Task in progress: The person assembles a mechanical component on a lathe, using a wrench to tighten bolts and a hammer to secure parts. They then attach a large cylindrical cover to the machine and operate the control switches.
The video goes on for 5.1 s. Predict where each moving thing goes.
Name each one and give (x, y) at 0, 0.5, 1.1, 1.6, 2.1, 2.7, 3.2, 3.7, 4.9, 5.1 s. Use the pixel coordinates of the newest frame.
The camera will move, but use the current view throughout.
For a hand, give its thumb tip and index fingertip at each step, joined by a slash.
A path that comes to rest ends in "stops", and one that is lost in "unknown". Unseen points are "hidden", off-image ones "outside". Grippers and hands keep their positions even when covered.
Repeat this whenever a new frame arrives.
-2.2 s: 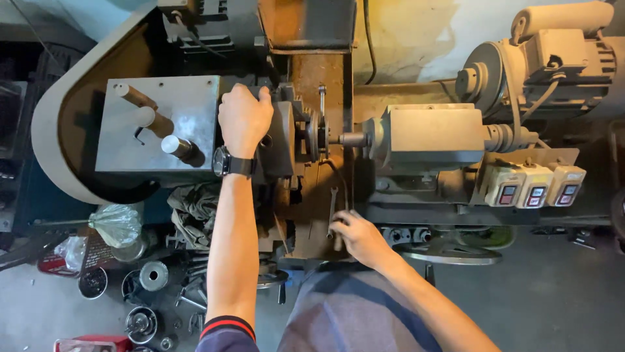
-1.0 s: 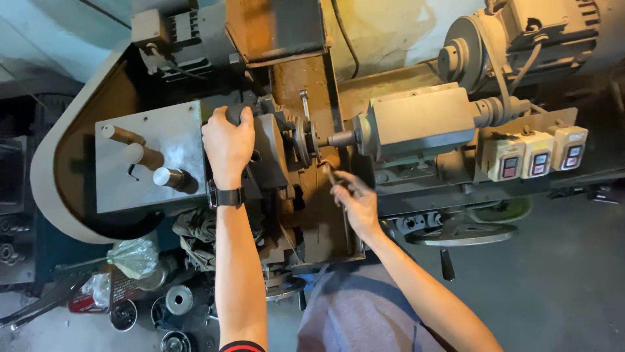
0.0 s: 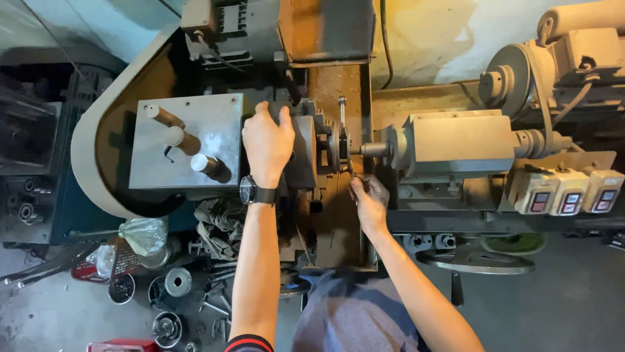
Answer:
small steel wrench: (356, 180) (366, 194) (350, 185) (350, 186) (352, 185) (352, 183) (352, 196) (353, 212) (349, 237) (346, 238)
left hand: (284, 108)/(265, 104) (281, 127)/(261, 116) (280, 127)/(257, 117) (278, 134)/(262, 123) (276, 143)/(257, 127) (279, 131)/(255, 118) (280, 164)/(258, 146) (280, 163)/(255, 144) (267, 144)/(246, 127) (278, 108)/(253, 103)
right hand: (353, 180)/(352, 180) (367, 192)/(366, 188) (351, 188)/(349, 181) (347, 185)/(345, 182) (355, 187)/(354, 184) (351, 181)/(347, 177) (351, 188)/(347, 190) (349, 205)/(349, 206) (355, 233)/(361, 231) (362, 259)/(362, 256)

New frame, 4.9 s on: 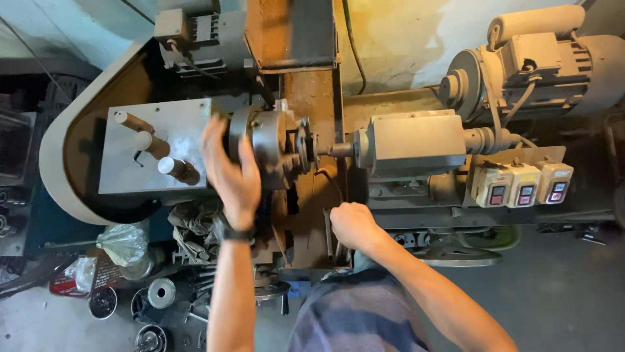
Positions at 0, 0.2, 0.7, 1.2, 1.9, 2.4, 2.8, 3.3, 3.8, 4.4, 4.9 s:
long metal rod: hidden hidden (355, 238) (364, 82) (310, 82) (381, 72) (384, 84) (386, 81) (390, 83) (389, 79) (332, 75)
left hand: (244, 139)/(222, 122) (256, 106)/(232, 102) (266, 198)/(242, 189) (253, 108)/(235, 111) (263, 100)/(240, 113) (255, 105)/(238, 115) (266, 201)/(245, 189) (250, 96)/(234, 94) (265, 196)/(243, 185) (259, 109)/(242, 118) (260, 113)/(243, 121)
right hand: (335, 228)/(341, 225) (343, 253)/(343, 250) (349, 252)/(350, 251) (355, 81)/(350, 93) (301, 83)/(310, 97) (376, 73)/(371, 76) (380, 86)/(376, 87) (383, 82)/(377, 79) (382, 81)/(380, 87) (389, 70)/(381, 77) (327, 70)/(326, 77)

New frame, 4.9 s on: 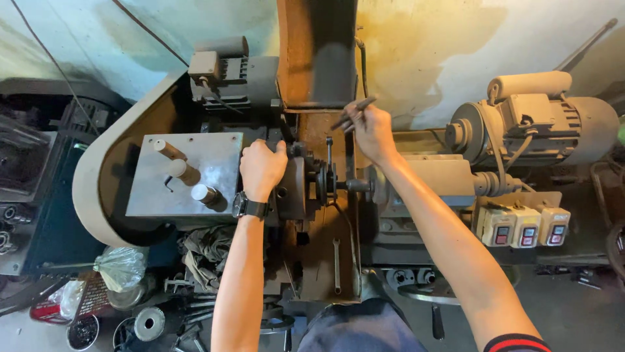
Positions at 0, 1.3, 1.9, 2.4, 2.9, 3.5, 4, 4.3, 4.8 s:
long metal rod: (353, 112) (396, 123) (396, 126) (400, 125) (404, 121) (324, 107) (402, 124) (397, 129) (394, 131)
left hand: (283, 142)/(265, 149) (278, 164)/(261, 153) (278, 154)/(260, 139) (283, 213)/(261, 202) (276, 159)/(257, 142) (284, 142)/(266, 143) (273, 151)/(260, 144) (285, 235)/(264, 223) (281, 140)/(258, 137)
right hand: (350, 107)/(348, 113) (395, 118)/(391, 118) (394, 122)/(390, 125) (399, 120)/(394, 123) (401, 115)/(399, 118) (343, 106)/(343, 105) (395, 121)/(398, 122) (391, 126)/(395, 130) (386, 129)/(394, 126)

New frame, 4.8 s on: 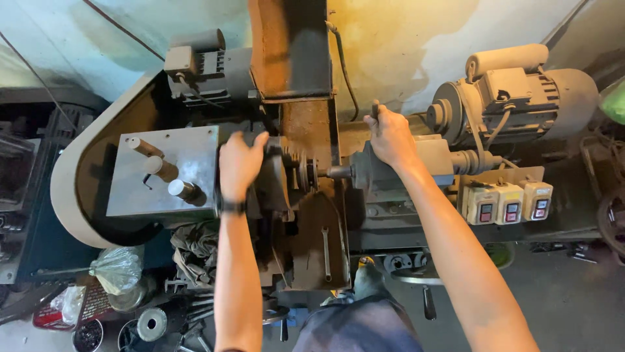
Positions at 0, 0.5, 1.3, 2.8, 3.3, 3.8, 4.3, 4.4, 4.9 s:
long metal rod: (375, 119) (374, 115) (375, 114) (379, 110) (379, 109) (382, 111) (319, 274) (304, 283) (281, 300)
small metal handwheel with black handle: (272, 316) (272, 316) (272, 316) (272, 316) (272, 316) (272, 316) (272, 316) (272, 316) (195, 305)
left hand: (262, 135)/(240, 133) (277, 236)/(260, 224) (256, 146)/(237, 141) (268, 218)/(246, 207) (258, 129)/(238, 121) (271, 228)/(253, 217) (245, 327)/(241, 326) (266, 322)/(256, 319) (250, 319)/(246, 317)
right hand: (367, 118)/(374, 114) (366, 116)/(375, 116) (368, 115)/(374, 114) (374, 110)/(377, 110) (376, 110)/(378, 111) (379, 111)/(382, 112) (336, 264)/(314, 274) (308, 284)/(298, 283) (280, 310)/(275, 304)

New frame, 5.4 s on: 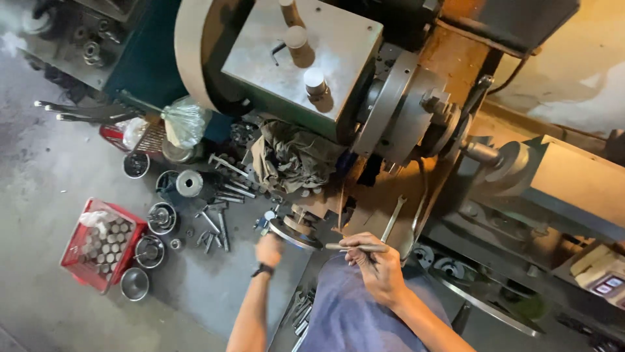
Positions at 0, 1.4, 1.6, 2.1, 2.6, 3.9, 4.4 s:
long metal rod: (356, 247) (353, 242) (354, 244) (391, 244) (550, 135) (555, 139) (526, 237)
round steel lathe chuck: (400, 110) (400, 110) (400, 110) (400, 110) (388, 125) (405, 126) (413, 115)
small metal handwheel with black handle: (295, 235) (314, 243) (313, 244) (319, 260) stops
left hand: (283, 241)/(281, 240) (282, 220)/(285, 223) (282, 220)/(285, 223) (266, 208)/(243, 218) (410, 74)/(383, 73) (373, 166)/(357, 144) (275, 227)/(256, 230)
right hand: (351, 251)/(345, 247) (348, 243)/(343, 240) (349, 246)/(344, 242) (392, 247)/(384, 243) (545, 129)/(541, 125) (551, 134)/(544, 132) (531, 230)/(506, 220)

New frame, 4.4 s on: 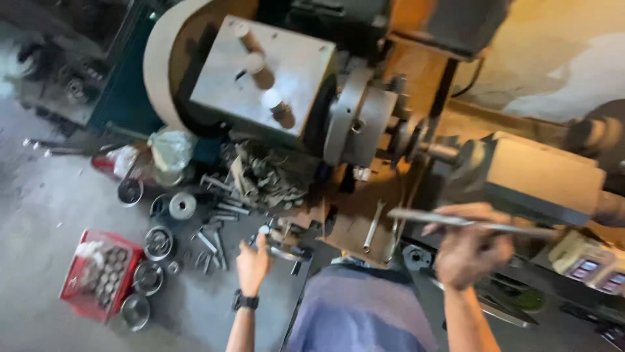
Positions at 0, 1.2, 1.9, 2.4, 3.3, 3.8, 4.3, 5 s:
long metal rod: (471, 224) (509, 137) (507, 136) (502, 137) (357, 248) (396, 232) (493, 128) (495, 133)
round steel lathe chuck: (359, 119) (347, 128) (354, 127) (352, 123) (358, 122) (358, 122) (356, 125) (345, 130)
left hand: (261, 237)/(244, 241) (360, 84)/(337, 84) (336, 171)/(312, 155) (343, 142)/(325, 119) (277, 243)/(263, 243) (276, 240)/(267, 246) (357, 100)/(337, 74) (331, 190)/(315, 169)
right hand: (473, 217)/(453, 209) (509, 129)/(501, 132) (505, 129)/(494, 132) (498, 129)/(490, 132) (355, 246)/(349, 247) (394, 229)/(381, 231) (491, 117)/(485, 121) (493, 122)/(484, 128)

